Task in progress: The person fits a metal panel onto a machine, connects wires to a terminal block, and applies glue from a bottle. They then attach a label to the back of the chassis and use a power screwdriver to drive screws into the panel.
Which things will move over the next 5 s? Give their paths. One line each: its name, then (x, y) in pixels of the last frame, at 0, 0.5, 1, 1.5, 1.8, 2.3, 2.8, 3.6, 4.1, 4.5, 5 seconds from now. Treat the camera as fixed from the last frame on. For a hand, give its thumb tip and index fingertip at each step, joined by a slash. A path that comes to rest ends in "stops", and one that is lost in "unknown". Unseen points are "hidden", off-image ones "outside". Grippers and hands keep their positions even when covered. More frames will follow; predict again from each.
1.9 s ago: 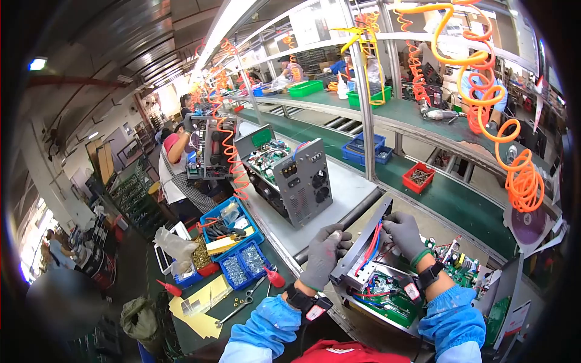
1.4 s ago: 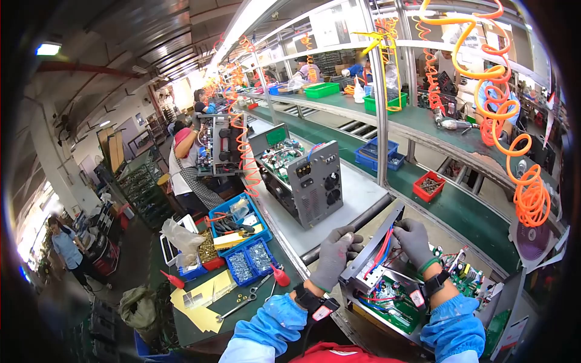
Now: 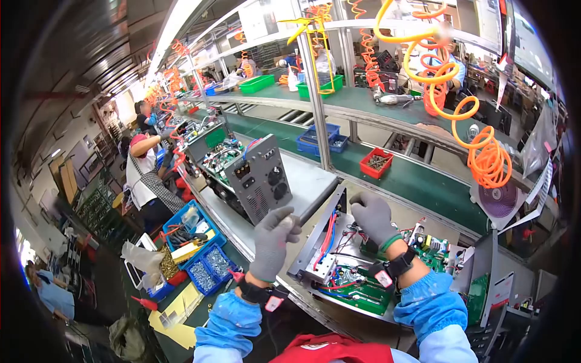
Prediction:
silver pneumatic screwdriver with orange coiled hose: (473, 132) (473, 132) (473, 132) (473, 132) (473, 132) (473, 132) (473, 132) (473, 132) (473, 132) (472, 137) (358, 213)
left hand: (290, 219)/(293, 210) (318, 218)/(319, 206) (317, 239)/(315, 224) (317, 241)/(316, 226) (320, 242)/(318, 227) (320, 241)/(317, 227) (319, 241)/(317, 228) (321, 243)/(316, 227) (321, 242)/(316, 223) (322, 239)/(317, 222) (340, 198)/(352, 204)
right hand: (350, 210)/(350, 205) (332, 213)/(323, 214) (346, 209)/(348, 207) (343, 208)/(343, 204) (342, 206)/(340, 209) (341, 204)/(341, 210) (342, 205)/(343, 211) (359, 194)/(356, 192) (462, 159)/(465, 161) (469, 157)/(469, 157) (418, 229)/(408, 198)

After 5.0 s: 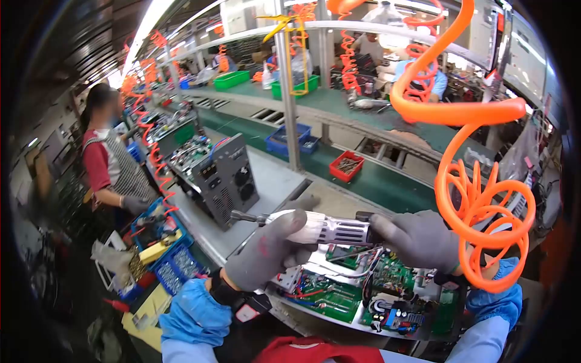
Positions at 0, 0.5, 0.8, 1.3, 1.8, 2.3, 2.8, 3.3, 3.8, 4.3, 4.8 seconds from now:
silver pneumatic screwdriver with orange coiled hose: (322, 229) (343, 237) (369, 217) (358, 223) (354, 223) (354, 228) (353, 229) (350, 234) (351, 233) (436, 162) hidden
left hand: (302, 214)/(317, 217) (326, 234)/(324, 236) (307, 231)/(285, 215) (312, 222)/(294, 220) (311, 222)/(295, 219) (309, 226)/(290, 215) (304, 230)/(289, 216) (295, 230)/(290, 219) (302, 233)/(295, 219) (261, 265)/(254, 248) (227, 301)/(224, 300)
right hand: (387, 244)/(377, 212) (355, 262)/(342, 215) (380, 242)/(371, 205) (372, 244)/(360, 211) (369, 244)/(356, 213) (370, 250)/(355, 217) (369, 250)/(355, 219) (367, 254)/(353, 221) (367, 255)/(352, 222) (425, 159)/(429, 160) (404, 134)/(406, 132)

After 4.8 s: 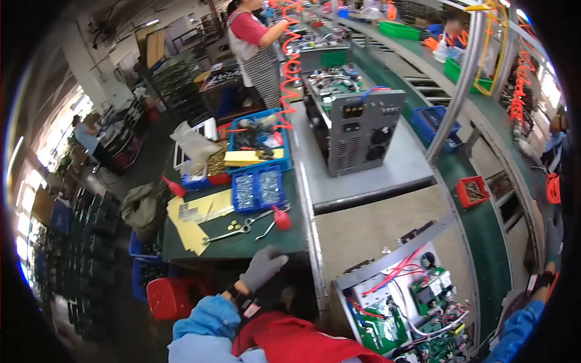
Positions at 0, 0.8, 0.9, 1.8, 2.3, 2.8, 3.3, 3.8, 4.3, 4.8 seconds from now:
red glue bottle: (281, 219) (300, 235) (333, 298) (443, 314) (444, 304) (440, 310) (439, 304) (434, 305) (433, 308) (427, 312)
left hand: (287, 259)/(284, 252) (294, 236)/(305, 228) (319, 291)/(341, 269) (441, 304)/(443, 303) (440, 293)/(439, 298) (435, 303)/(437, 306) (437, 296)/(441, 298) (432, 297)/(434, 301) (431, 302)/(432, 303) (425, 309)/(428, 311)
right hand: (541, 217)/(542, 216) (455, 303)/(458, 285) (429, 337)/(432, 313) (452, 306)/(440, 307) (453, 295)/(440, 299) (448, 303)/(438, 310) (449, 298)/(438, 302) (445, 301)/(435, 306) (443, 303)/(433, 308) (439, 310)/(428, 311)

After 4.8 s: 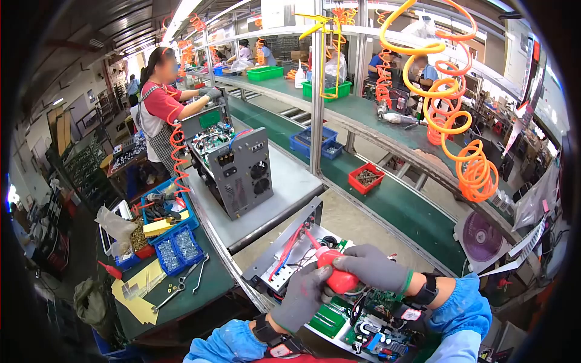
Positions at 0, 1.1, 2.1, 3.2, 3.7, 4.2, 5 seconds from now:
red glue bottle: (336, 270) (193, 260) (206, 268) stops
left hand: (326, 267)/(336, 269) (199, 263)/(191, 256) (301, 270)/(282, 248) (321, 260)/(306, 242) (321, 260)/(304, 238) (317, 258)/(301, 236) (321, 255)/(304, 234)
right hand: (336, 261)/(337, 270) (351, 232)/(349, 240) (317, 197)/(312, 209) (301, 224)/(330, 201) (306, 222)/(322, 210) (310, 222)/(325, 198) (310, 218)/(319, 205)

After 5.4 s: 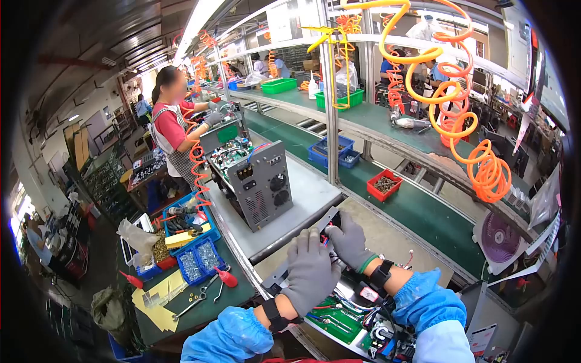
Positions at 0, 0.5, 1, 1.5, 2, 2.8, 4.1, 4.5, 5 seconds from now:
open gray machine chassis with circuit boards: (363, 310) (363, 310) (367, 305) (376, 306) (389, 300) (386, 302) (381, 303) stops
left hand: (336, 265)/(321, 243) (317, 274)/(312, 255) (298, 238)/(307, 221) (335, 219)/(341, 217) (325, 249)/(326, 244) (317, 317)/(317, 312) (153, 320)/(156, 317) (152, 302)/(149, 294) (157, 305)/(157, 296)
right hand: (328, 227)/(340, 211) (329, 227)/(337, 212) (385, 253)/(384, 242) outside (491, 314)/(488, 298) outside (160, 291)/(167, 287) (154, 288)/(159, 289) (157, 292)/(161, 293)

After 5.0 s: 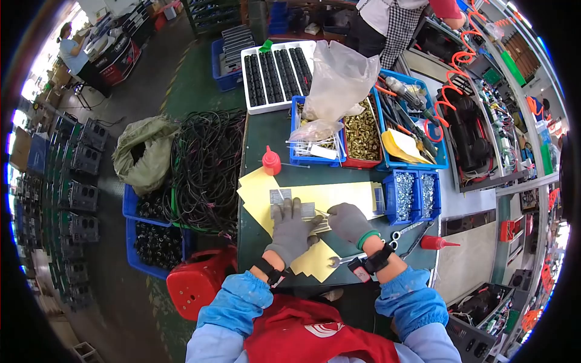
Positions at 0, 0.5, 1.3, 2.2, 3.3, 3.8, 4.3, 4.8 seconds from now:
small translucent label: (306, 210) (308, 214) (310, 213) (419, 276) outside outside stops
thin metal tweezers: (324, 214) (317, 216) (320, 218) (425, 292) outside outside stops
left hand: (315, 237)/(318, 217) (315, 239)/(317, 218) (306, 225)/(304, 204) (413, 276)/(409, 266) outside outside stops
right hand: (331, 217)/(330, 216) (321, 219)/(320, 217) (326, 219)/(327, 217) (427, 303)/(426, 297) outside outside stops

